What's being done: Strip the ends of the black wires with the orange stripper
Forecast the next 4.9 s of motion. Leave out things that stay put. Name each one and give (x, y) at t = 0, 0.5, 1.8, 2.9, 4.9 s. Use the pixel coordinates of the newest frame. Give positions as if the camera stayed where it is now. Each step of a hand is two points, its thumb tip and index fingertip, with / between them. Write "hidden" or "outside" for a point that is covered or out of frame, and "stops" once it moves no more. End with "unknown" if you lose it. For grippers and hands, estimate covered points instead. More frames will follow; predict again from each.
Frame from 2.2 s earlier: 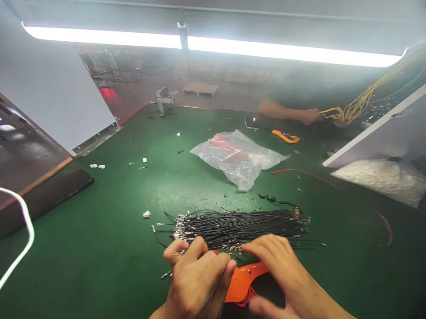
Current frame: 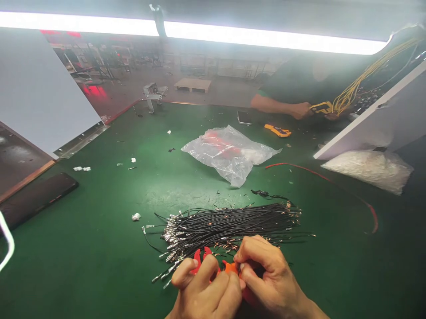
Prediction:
orange and red wire stripper: (233, 276) (232, 279) (233, 287) (229, 287) hidden
single black wire with metal terminal: hidden hidden (201, 294) (164, 227) (210, 308)
left hand: (230, 272)/(233, 282) (225, 274)/(232, 281) (227, 259)/(228, 262) (200, 236)/(197, 249) (211, 271)/(216, 282)
right hand: (247, 263)/(245, 276) (244, 264)/(241, 273) (245, 256)/(239, 269) (263, 309)/(246, 267) unknown

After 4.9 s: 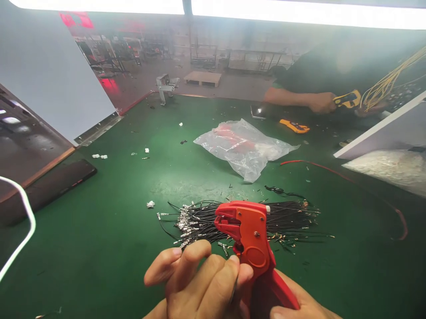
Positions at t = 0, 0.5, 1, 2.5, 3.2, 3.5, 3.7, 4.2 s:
orange and red wire stripper: hidden (257, 254) (258, 250) (281, 232) (283, 258) (283, 253) (284, 249) (280, 250)
single black wire with metal terminal: (233, 297) (235, 300) (236, 290) (178, 248) (167, 224) (165, 223) (170, 224) (174, 225)
left hand: (231, 261)/(238, 271) (229, 262)/(236, 272) (225, 255)/(233, 269) (224, 239)/(229, 247) (206, 216)/(204, 218) (199, 209)/(201, 209) (203, 214)/(203, 213) (208, 215)/(207, 213)

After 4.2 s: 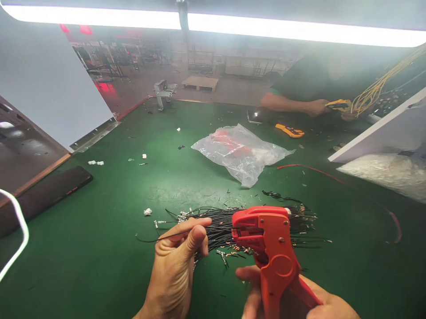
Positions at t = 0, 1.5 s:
orange and red wire stripper: (278, 259) (266, 268)
left hand: (206, 225)/(205, 222) (216, 236)/(216, 250)
right hand: outside/(241, 273) outside/(222, 291)

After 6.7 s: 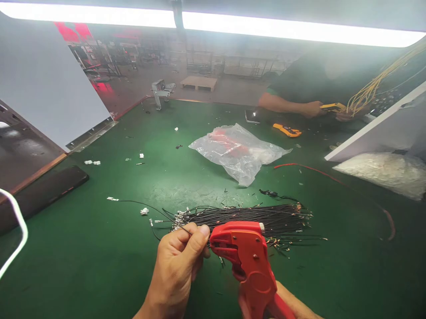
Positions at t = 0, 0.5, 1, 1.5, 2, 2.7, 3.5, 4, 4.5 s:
orange and red wire stripper: hidden hidden (257, 266) (286, 258) (238, 293) (247, 293) (250, 282) (252, 281) (249, 279)
single black wire with metal terminal: (163, 214) (160, 214) (148, 217) (135, 250) (178, 284) hidden hidden hidden hidden
left hand: (208, 225)/(201, 256) (209, 225)/(203, 253) (200, 220)/(199, 244) (193, 225)/(196, 236) (221, 254)/(231, 257) (243, 269)/(244, 273) (243, 270)/(247, 281) (250, 284)/(250, 288) unknown

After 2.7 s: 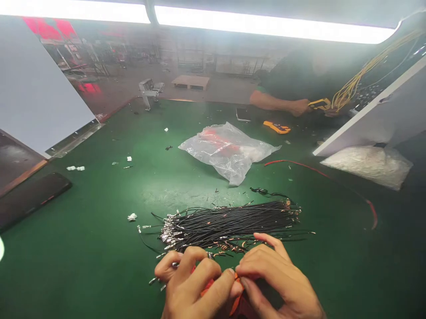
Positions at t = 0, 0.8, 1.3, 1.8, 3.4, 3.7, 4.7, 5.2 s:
orange and red wire stripper: (234, 296) (238, 284) (240, 283) (235, 283) (239, 290) (237, 290) (225, 296) (284, 243)
single black wire with metal terminal: hidden hidden hidden hidden hidden (195, 299) (155, 279) (146, 292)
left hand: (229, 272)/(231, 276) (228, 275)/(234, 285) (235, 289)/(237, 291) unknown
right hand: (249, 276)/(240, 283) (258, 271)/(253, 279) (262, 259)/(256, 268) (250, 290)/(239, 273) (256, 259)/(253, 272) (266, 247)/(263, 259) (279, 280)/(254, 261) outside/(282, 263)

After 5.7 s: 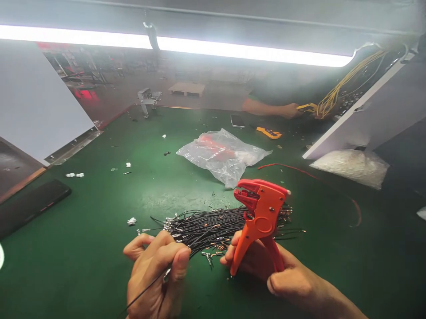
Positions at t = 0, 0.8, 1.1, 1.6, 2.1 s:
orange and red wire stripper: (262, 223) (241, 252) (238, 249) (238, 251) (238, 254)
single black wire with metal terminal: (145, 291) hidden hidden hidden (216, 277)
left hand: (178, 250)/(189, 264) (192, 258)/(198, 282) (198, 270)/(203, 291) (201, 279)/(204, 293) (201, 279)/(204, 296)
right hand: (277, 307)/(240, 246) outside/(221, 286) (255, 312)/(224, 290) (255, 310)/(219, 296) (248, 289)/(236, 312)

